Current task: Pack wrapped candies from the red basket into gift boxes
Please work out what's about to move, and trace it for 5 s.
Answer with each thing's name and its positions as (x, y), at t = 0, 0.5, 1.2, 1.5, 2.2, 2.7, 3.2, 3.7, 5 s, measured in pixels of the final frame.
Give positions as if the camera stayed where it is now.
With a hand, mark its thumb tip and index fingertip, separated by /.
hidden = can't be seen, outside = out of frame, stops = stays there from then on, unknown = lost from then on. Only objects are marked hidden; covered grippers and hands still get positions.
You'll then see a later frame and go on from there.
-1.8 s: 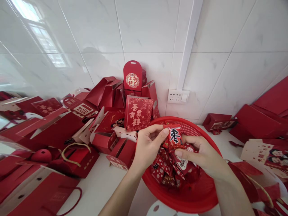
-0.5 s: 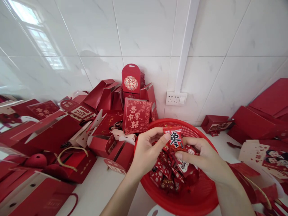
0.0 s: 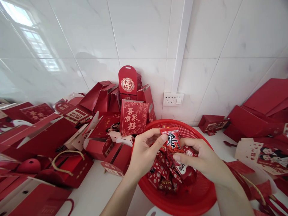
red jujube candy packet: (171, 140) (172, 140) (173, 141) (172, 139) (179, 142) (179, 149) (181, 138) (183, 137) (181, 140)
bunch of red and white dotted candy packets: (184, 163) (186, 165) (186, 163) (188, 158) (191, 158) (197, 162) (200, 154) (200, 157) (197, 163)
left hand: (170, 135)/(170, 135) (169, 135)/(164, 129) (168, 136)/(169, 135) (178, 143)/(168, 135) (175, 139)/(176, 132) (180, 141)/(186, 150) (183, 149)/(177, 133) (179, 144)/(175, 130) (174, 143)/(173, 130)
right hand: (172, 155)/(174, 156) (174, 156)/(177, 159) (173, 152)/(177, 157) (176, 152)/(180, 159) (179, 145)/(183, 154) (186, 145)/(188, 157) (192, 138)/(192, 147) (189, 142)/(192, 150) (184, 148)/(180, 151)

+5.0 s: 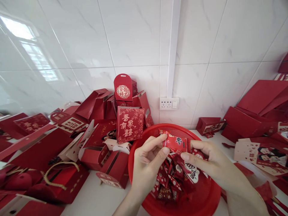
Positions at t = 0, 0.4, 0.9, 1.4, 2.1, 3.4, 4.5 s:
red jujube candy packet: (176, 145) (177, 144) (177, 141) (178, 142) (176, 146) outside outside
bunch of red and white dotted candy packets: (193, 168) (194, 170) (195, 165) (194, 165) (194, 172) outside outside
left hand: (169, 148)/(167, 135) (170, 149)/(170, 139) (173, 149)/(171, 140) (177, 153)/(172, 141) (177, 157)/(171, 144) outside outside
right hand: (178, 153)/(176, 156) (179, 153)/(182, 162) (183, 148)/(181, 154) (182, 147)/(186, 158) (181, 149)/(194, 167) outside/(212, 207) outside

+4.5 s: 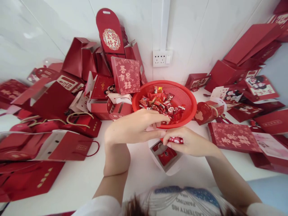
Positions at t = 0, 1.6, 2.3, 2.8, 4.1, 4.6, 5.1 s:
bunch of red and white dotted candy packets: (175, 140) (165, 151) (166, 151) hidden hidden hidden hidden
small red gift box with white interior: (166, 155) (166, 155) (167, 150) (167, 149) (159, 147) (162, 148) (160, 146)
left hand: (167, 133)/(171, 127) (164, 136)/(169, 128) (163, 136)/(168, 126) (163, 136)/(169, 123) (164, 147)/(151, 128) (164, 151)/(162, 142) (160, 151)/(160, 145)
right hand: (169, 143)/(166, 149) (175, 156)/(175, 162) (173, 146)/(170, 154) unknown

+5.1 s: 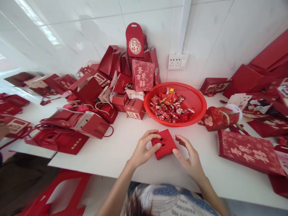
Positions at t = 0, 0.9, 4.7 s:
small red gift box with white interior: (164, 144) (144, 137) hidden
left hand: (160, 144)/(162, 139) (138, 140)/(144, 127) (175, 115)/(176, 117)
right hand: (174, 148)/(176, 137) (166, 151)/(164, 146) outside

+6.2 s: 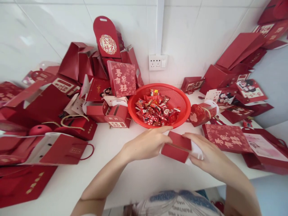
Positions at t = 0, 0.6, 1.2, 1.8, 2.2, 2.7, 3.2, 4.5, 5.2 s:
small red gift box with white interior: (178, 147) (174, 157) (163, 159) (164, 151) stops
small red candy with white label: hidden hidden hidden hidden hidden hidden hidden (151, 100) (143, 96)
handful of small red wrapped candies: hidden hidden hidden hidden hidden hidden hidden (164, 95) (158, 110)
left hand: (160, 141)/(172, 147) (170, 150)/(160, 158) (145, 168)/(155, 141) (151, 160)/(151, 136) (151, 160)/(151, 137) (144, 149)/(148, 133) (150, 109)/(152, 107) (151, 98)/(149, 102) (146, 95)/(140, 96)
right hand: (188, 152)/(181, 139) (185, 147)/(185, 154) (183, 151)/(181, 147) (181, 146)/(179, 138) (185, 161)/(180, 138) (190, 150)/(184, 134) (165, 105)/(163, 101) (162, 100)/(160, 93) (158, 115)/(158, 114)

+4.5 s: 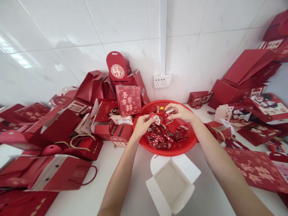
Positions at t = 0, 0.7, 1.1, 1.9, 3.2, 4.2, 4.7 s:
small red candy with white label: (156, 119) (149, 116) (150, 116) (149, 117) (149, 118) hidden hidden
handful of small red wrapped candies: (170, 114) (164, 128) (164, 121) (167, 117) (161, 125) (166, 113) (165, 113)
left hand: (156, 118)/(155, 121) (151, 115)/(146, 116) (151, 115)/(150, 113) (151, 116)/(149, 114) (152, 116)/(150, 114) (152, 116)/(153, 116) (156, 116)/(154, 121)
right hand: (167, 119)/(166, 111) (164, 135)/(164, 133) (163, 127)/(162, 125) (167, 123)/(164, 118) (161, 130)/(155, 128) (161, 118)/(158, 113) (159, 122)/(158, 115)

